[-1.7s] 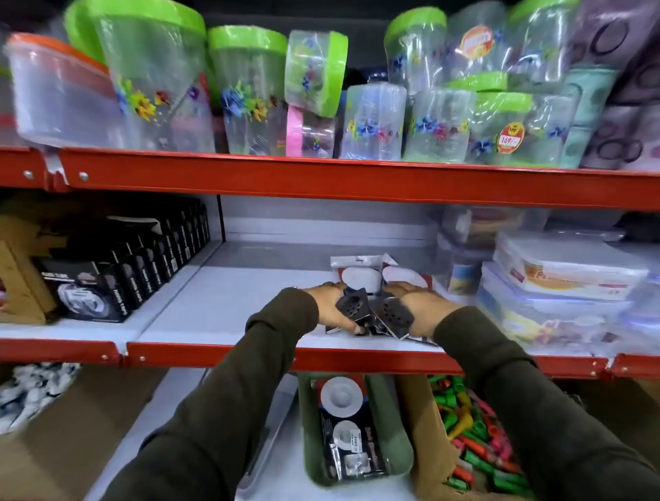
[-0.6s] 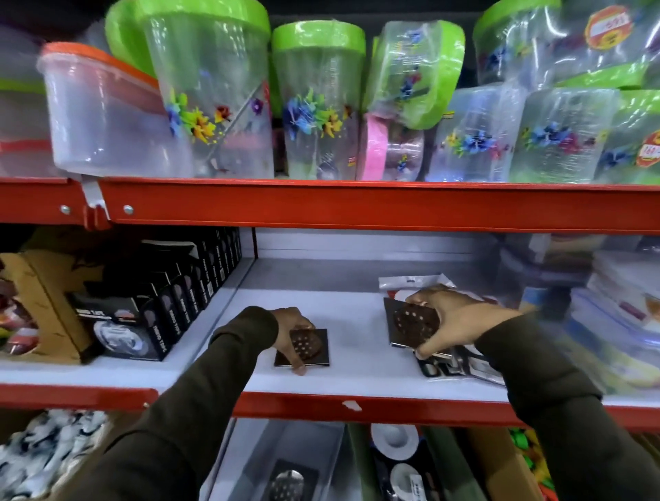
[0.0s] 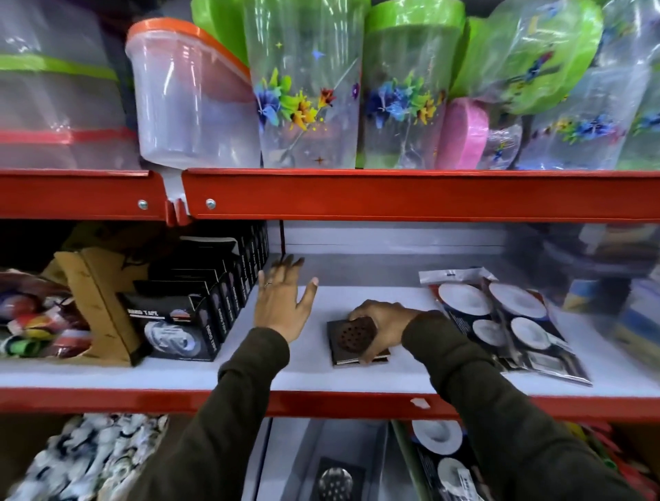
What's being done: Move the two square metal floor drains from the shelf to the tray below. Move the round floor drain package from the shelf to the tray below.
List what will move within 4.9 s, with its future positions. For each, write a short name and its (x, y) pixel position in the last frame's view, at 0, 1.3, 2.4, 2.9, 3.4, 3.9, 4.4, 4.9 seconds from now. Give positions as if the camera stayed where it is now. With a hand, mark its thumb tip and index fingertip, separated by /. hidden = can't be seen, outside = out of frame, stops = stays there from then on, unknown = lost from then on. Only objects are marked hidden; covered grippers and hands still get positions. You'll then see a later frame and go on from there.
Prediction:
square metal floor drain: (357, 337) (370, 344) (370, 344) (357, 342) (363, 338) (325, 479) (322, 480) (327, 488)
package of round white floor drains: (530, 329) (527, 321) (530, 337) (519, 336) stops
package of round white floor drains: (476, 320) (473, 307) hidden hidden hidden hidden hidden hidden
left hand: (314, 278)/(300, 261) (511, 337)/(491, 333) (487, 341)/(445, 319) (324, 356)/(314, 324) (307, 361)/(305, 321) stops
right hand: (359, 368)/(349, 330) (539, 336)/(546, 321) (538, 345)/(531, 314) (366, 358)/(361, 313) (360, 371)/(359, 312) outside/(331, 467) outside/(310, 476) (368, 381)/(365, 345)

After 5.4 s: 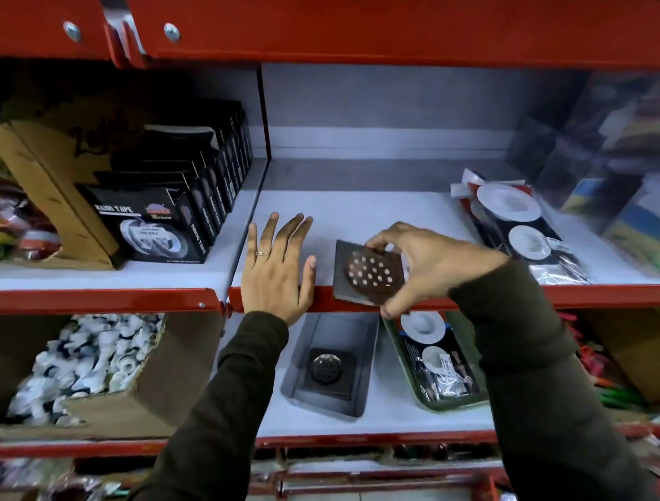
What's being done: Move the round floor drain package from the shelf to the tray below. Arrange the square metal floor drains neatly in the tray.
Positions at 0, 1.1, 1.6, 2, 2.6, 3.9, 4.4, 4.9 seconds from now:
square metal floor drain: (369, 274) (326, 365) (329, 368) stops
package of round white floor drains: (523, 232) (523, 232) (523, 232) (547, 228) (616, 369) (530, 397) hidden hidden
package of round white floor drains: hidden hidden hidden hidden (599, 247) (553, 234) (552, 406) (469, 365)
left hand: (309, 255)/(302, 221) (310, 256)/(302, 222) (432, 247)/(425, 232) (534, 239)/(513, 239) (569, 435)/(559, 407) (531, 261)/(519, 269) outside/(540, 494) (476, 423)/(460, 413)
right hand: (384, 314)/(367, 256) (327, 379)/(330, 347) (532, 249)/(528, 247) (589, 247)/(573, 241) outside/(638, 407) (592, 257)/(591, 235) (632, 500)/(580, 468) (522, 406)/(523, 392)

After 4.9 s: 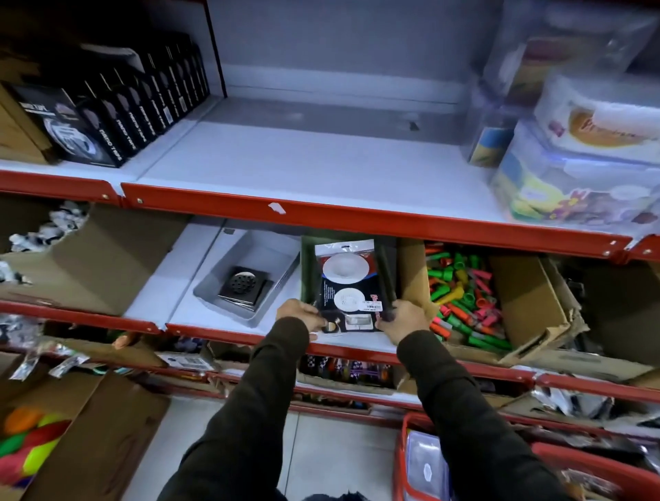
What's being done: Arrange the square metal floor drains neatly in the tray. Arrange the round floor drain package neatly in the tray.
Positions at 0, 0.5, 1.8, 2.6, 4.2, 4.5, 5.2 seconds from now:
package of round white floor drains: (349, 289) (345, 285) (345, 285) (324, 283) (342, 279) (335, 274) (328, 292)
green plastic tray: (349, 286) (349, 286) (349, 286) (349, 286) (349, 286) (343, 278) (329, 292)
left hand: (327, 328)/(321, 322) (231, 259)/(228, 273) (246, 278)/(253, 265) (294, 270)/(293, 270) (314, 238)/(323, 257) (279, 287)/(271, 276) (263, 348)/(278, 327)
right hand: (375, 324)/(386, 316) (275, 278)/(283, 278) (249, 293)/(261, 275) (322, 260)/(342, 265) (366, 254)/(370, 265) (340, 293)/(340, 290) (300, 356)/(298, 336)

